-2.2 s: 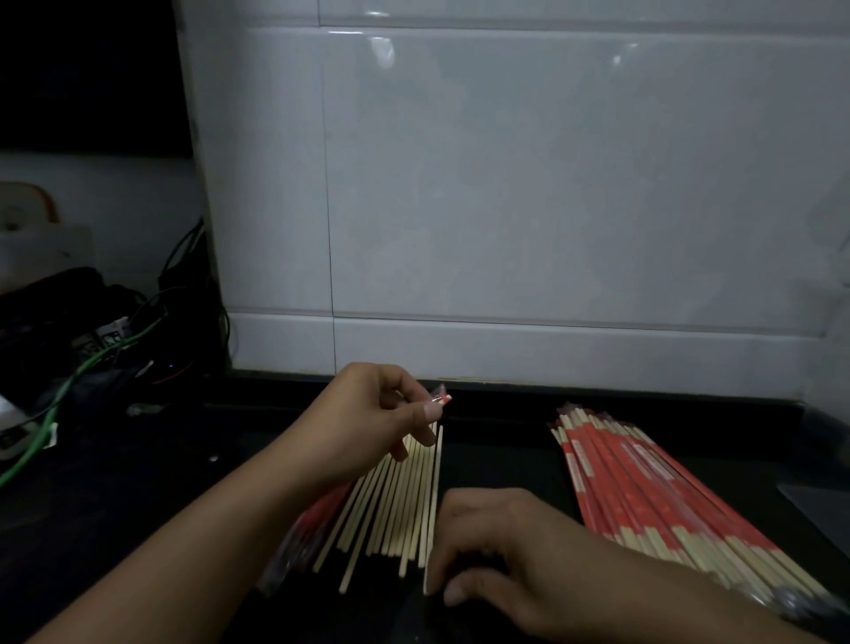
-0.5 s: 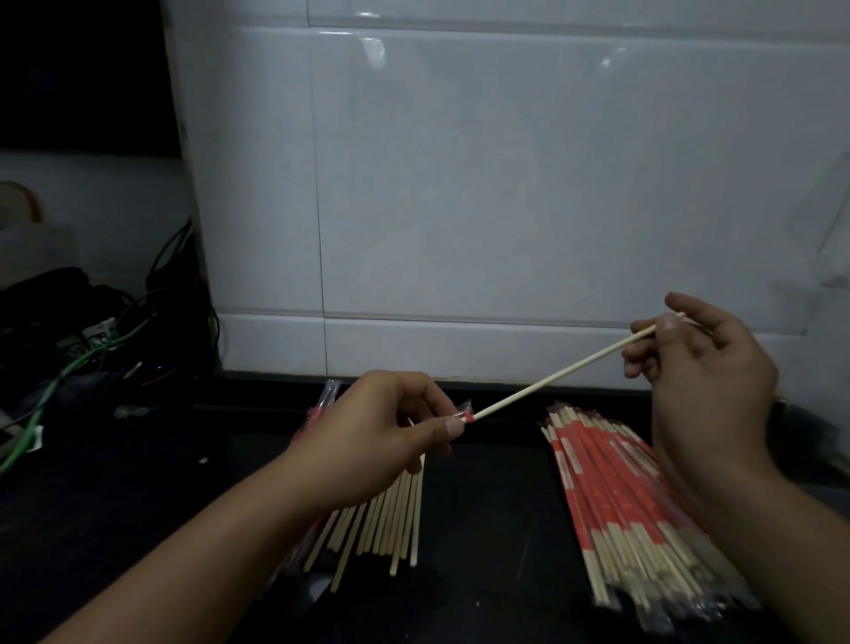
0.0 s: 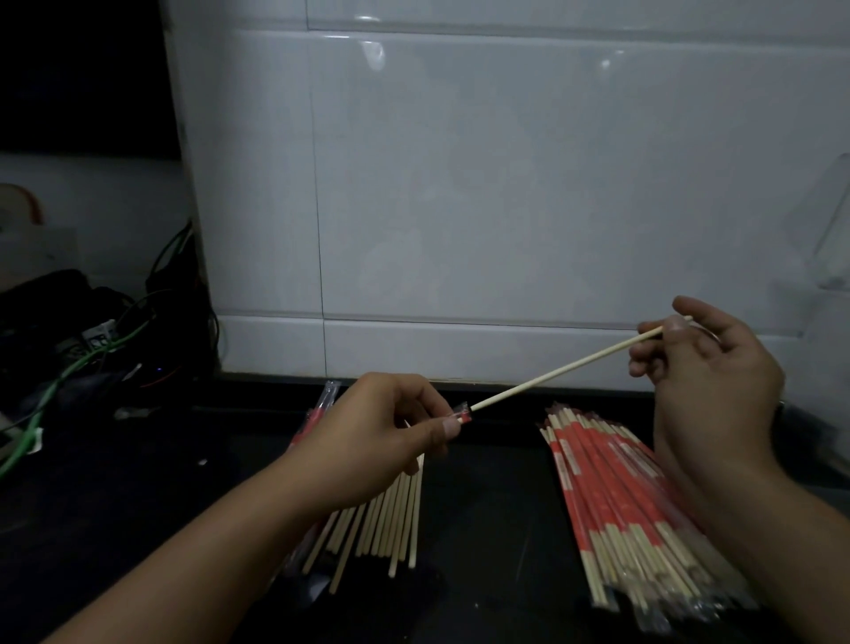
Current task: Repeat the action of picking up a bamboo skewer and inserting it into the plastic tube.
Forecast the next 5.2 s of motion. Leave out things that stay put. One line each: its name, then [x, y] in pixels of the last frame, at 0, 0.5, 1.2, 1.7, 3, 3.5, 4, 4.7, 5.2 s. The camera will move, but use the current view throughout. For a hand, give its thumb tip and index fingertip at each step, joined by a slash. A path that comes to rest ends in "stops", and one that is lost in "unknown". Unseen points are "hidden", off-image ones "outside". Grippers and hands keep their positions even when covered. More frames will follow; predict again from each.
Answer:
red and clear plastic sleeve: [460, 416] [461, 417] [427, 411] [516, 410] [501, 443] [485, 438] [478, 443] [601, 435] [616, 475]
red and clear plastic sleeve: hidden hidden hidden hidden [364, 454] [364, 454] [364, 454] [364, 454] [383, 439]
bamboo skewer: [580, 363] [577, 365] [490, 295] [473, 299] [491, 439] [476, 437] [472, 442] [598, 435] [613, 475]
left hand: [460, 423]/[454, 427] [461, 422]/[458, 428] [488, 303]/[495, 319] [484, 295]/[439, 208] [433, 304]/[432, 285] [433, 294]/[419, 281] [430, 308]/[415, 292] [429, 310]/[416, 308] [388, 438]/[371, 433]
right hand: [676, 319]/[676, 297] [665, 324]/[666, 302] [511, 388]/[545, 295] [472, 425]/[452, 427] [480, 407]/[449, 427] [468, 423]/[452, 442] [465, 427]/[449, 443] [576, 414]/[577, 425] [596, 443]/[611, 451]

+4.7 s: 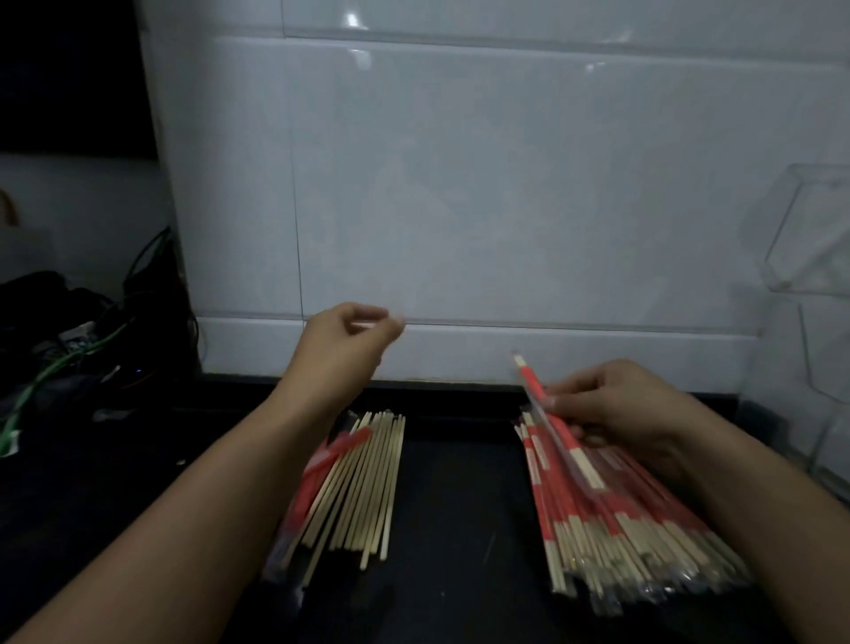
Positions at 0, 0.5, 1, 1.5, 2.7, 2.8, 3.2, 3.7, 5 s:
red and clear plastic sleeve: [563, 432] [579, 470] [567, 474] stops
red and clear plastic sleeve: [329, 454] [358, 438] [381, 383] [377, 453] [401, 415] [334, 368] [241, 405] [404, 390] [428, 400]
bamboo skewer: [563, 432] [579, 470] hidden hidden hidden hidden hidden hidden hidden
bamboo skewer: hidden hidden hidden hidden hidden hidden [388, 489] [398, 538] [565, 352]
left hand: [402, 313]/[391, 311] [364, 437]/[349, 432] [377, 383]/[383, 377] [389, 465]/[381, 428] [420, 369]/[434, 312] [449, 434]/[468, 409] [388, 386]/[383, 401] [411, 393]/[413, 403] [428, 406]/[432, 417]
right hand: [544, 411]/[544, 422] [564, 439]/[577, 446] [533, 401]/[529, 399] [404, 529]/[361, 526] [437, 445]/[441, 459] [446, 441]/[443, 449] [405, 528]/[372, 513] [385, 566]/[374, 582] [631, 323]/[641, 290]

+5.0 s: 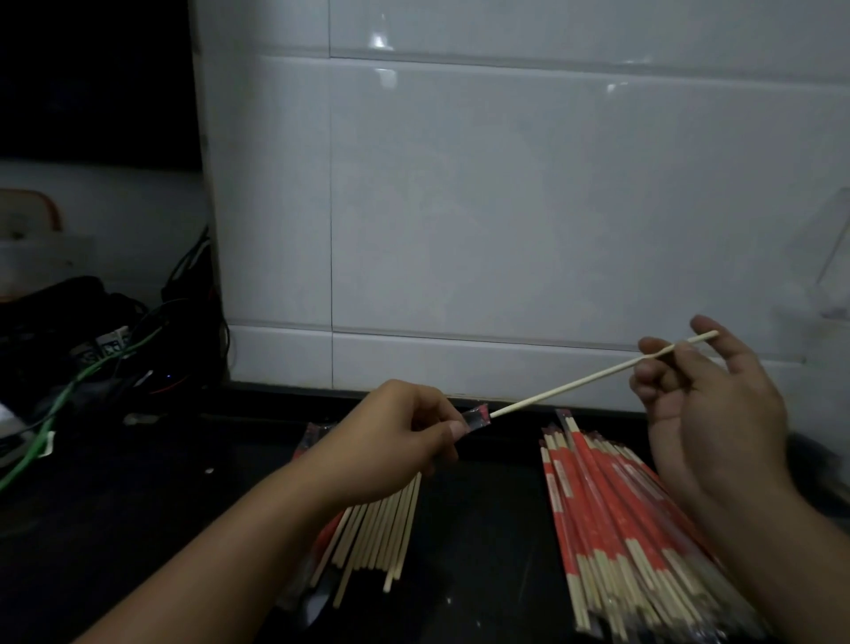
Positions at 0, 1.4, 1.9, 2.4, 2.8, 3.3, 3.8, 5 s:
red and clear plastic sleeve: [471, 420] [487, 425] [458, 390] [447, 374] [443, 373] [443, 375] [480, 411] [481, 413]
bamboo skewer: [604, 373] [561, 389] [456, 390] [447, 375] [443, 375] [444, 377] [479, 413] hidden
bamboo skewer: hidden hidden [417, 504] [417, 504] [429, 488] [446, 487] [617, 362] [598, 370]
left hand: [463, 424]/[467, 435] [479, 428]/[484, 441] [455, 396]/[458, 408] [442, 382]/[448, 392] [436, 383]/[444, 394] [437, 383]/[442, 398] [469, 416]/[473, 427] [472, 421]/[478, 429]
right hand: [677, 345]/[688, 312] [641, 348]/[646, 320] [483, 458]/[492, 378] [408, 581]/[383, 578] [423, 557]/[384, 550] [456, 483]/[431, 477] [716, 329]/[726, 312] [695, 333]/[709, 321]

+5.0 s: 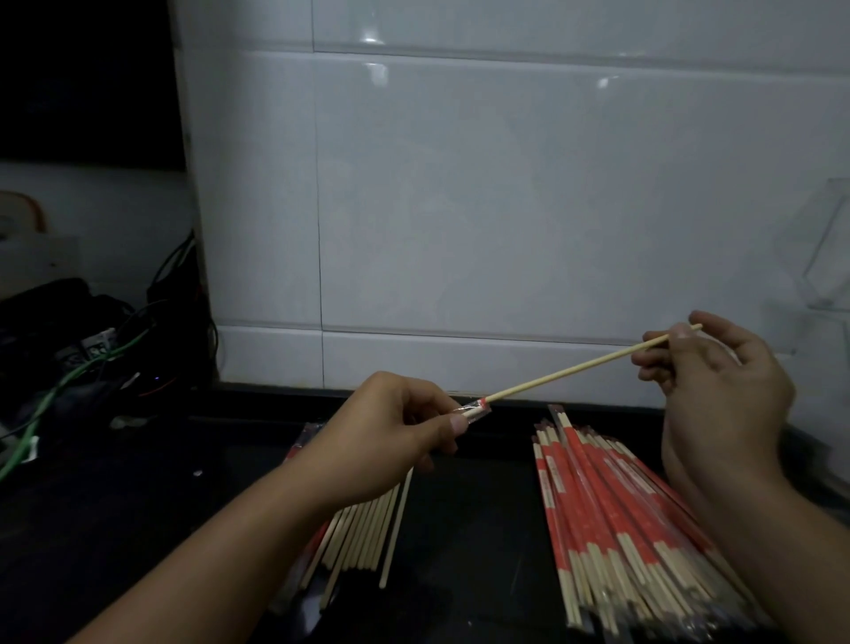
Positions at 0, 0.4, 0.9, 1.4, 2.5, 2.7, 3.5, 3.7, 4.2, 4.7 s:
red and clear plastic sleeve: [470, 410] [471, 410] [482, 431] [472, 425] [583, 483] [597, 503] [589, 500] stops
red and clear plastic sleeve: hidden hidden hidden hidden hidden hidden hidden [349, 455] [351, 398] [385, 364]
bamboo skewer: [587, 365] [504, 391] [484, 427] [476, 421] [584, 484] [597, 504] hidden hidden hidden hidden
bamboo skewer: hidden hidden hidden hidden [399, 516] [399, 516] [399, 516] [397, 525] [411, 552] [415, 538]
left hand: [461, 418]/[468, 427] [465, 415]/[469, 428] [486, 432]/[487, 446] [469, 429]/[468, 436] [449, 407]/[434, 418] [385, 414]/[369, 426] [362, 441]/[331, 449] [367, 449]/[334, 443] [347, 395]/[330, 415] [376, 376]/[400, 380]
right hand: [684, 326]/[697, 314] [603, 348]/[586, 333] [497, 422]/[487, 425] [537, 391]/[529, 399] [558, 408]/[563, 424] [568, 460]/[582, 463] [431, 549]/[372, 539] [415, 568]/[364, 559] [407, 580]/[380, 578] [408, 562]/[384, 554]

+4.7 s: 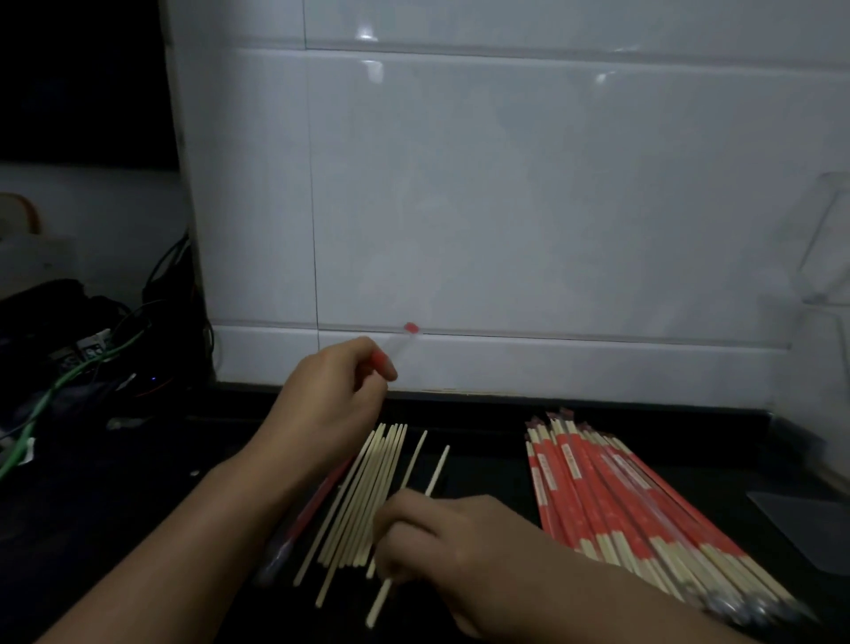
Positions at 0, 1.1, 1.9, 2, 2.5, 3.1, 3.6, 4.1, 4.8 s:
red and clear plastic sleeve: [380, 363] [458, 415] stops
bamboo skewer: [409, 535] [587, 363] [593, 362] [594, 362] [582, 366] stops
left hand: [371, 374]/[395, 378] [446, 419]/[450, 431] [441, 418]/[450, 427] [443, 419]/[448, 428] [451, 422]/[455, 436] [454, 423]/[451, 442] [462, 420]/[453, 446] [456, 420]/[448, 430] [461, 423]/[461, 429]
right hand: [404, 559]/[380, 551] [655, 334]/[676, 304] [658, 335]/[685, 303] [661, 334]/[686, 305] [648, 335]/[671, 303] stops

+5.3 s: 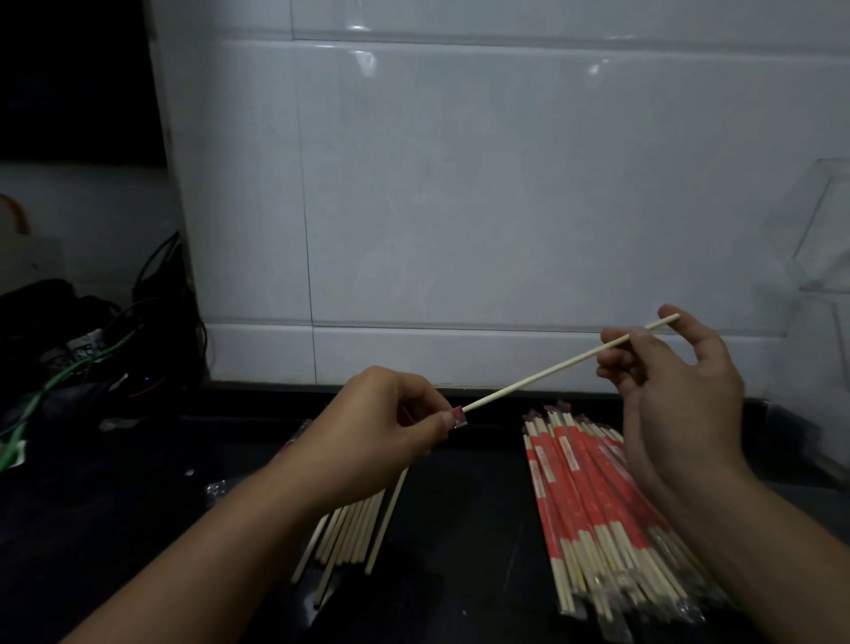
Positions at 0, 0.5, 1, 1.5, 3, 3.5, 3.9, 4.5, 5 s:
red and clear plastic sleeve: [456, 418] [457, 411] [451, 400] [426, 391] [457, 412] [453, 409] [456, 407] [467, 428] [450, 430]
bamboo skewer: [571, 363] [555, 366] [455, 395] [425, 392] hidden hidden hidden hidden hidden
bamboo skewer: [390, 510] [390, 510] [390, 510] [396, 491] [570, 361] [561, 358] [524, 369] [488, 398] [457, 424]
left hand: [463, 415]/[457, 429] [461, 407]/[458, 418] [447, 398]/[454, 404] [434, 383]/[424, 396] [459, 416]/[454, 419] [452, 410]/[452, 415] [453, 412]/[453, 413] [475, 431]/[472, 400] [465, 418]/[456, 409]
right hand: [635, 329]/[659, 297] [619, 332]/[645, 300] [466, 437]/[450, 376] [384, 576]/[340, 561] [664, 321]/[660, 298] [655, 313]/[659, 304] [626, 321]/[620, 313] [478, 422]/[462, 431] [546, 370]/[537, 376]

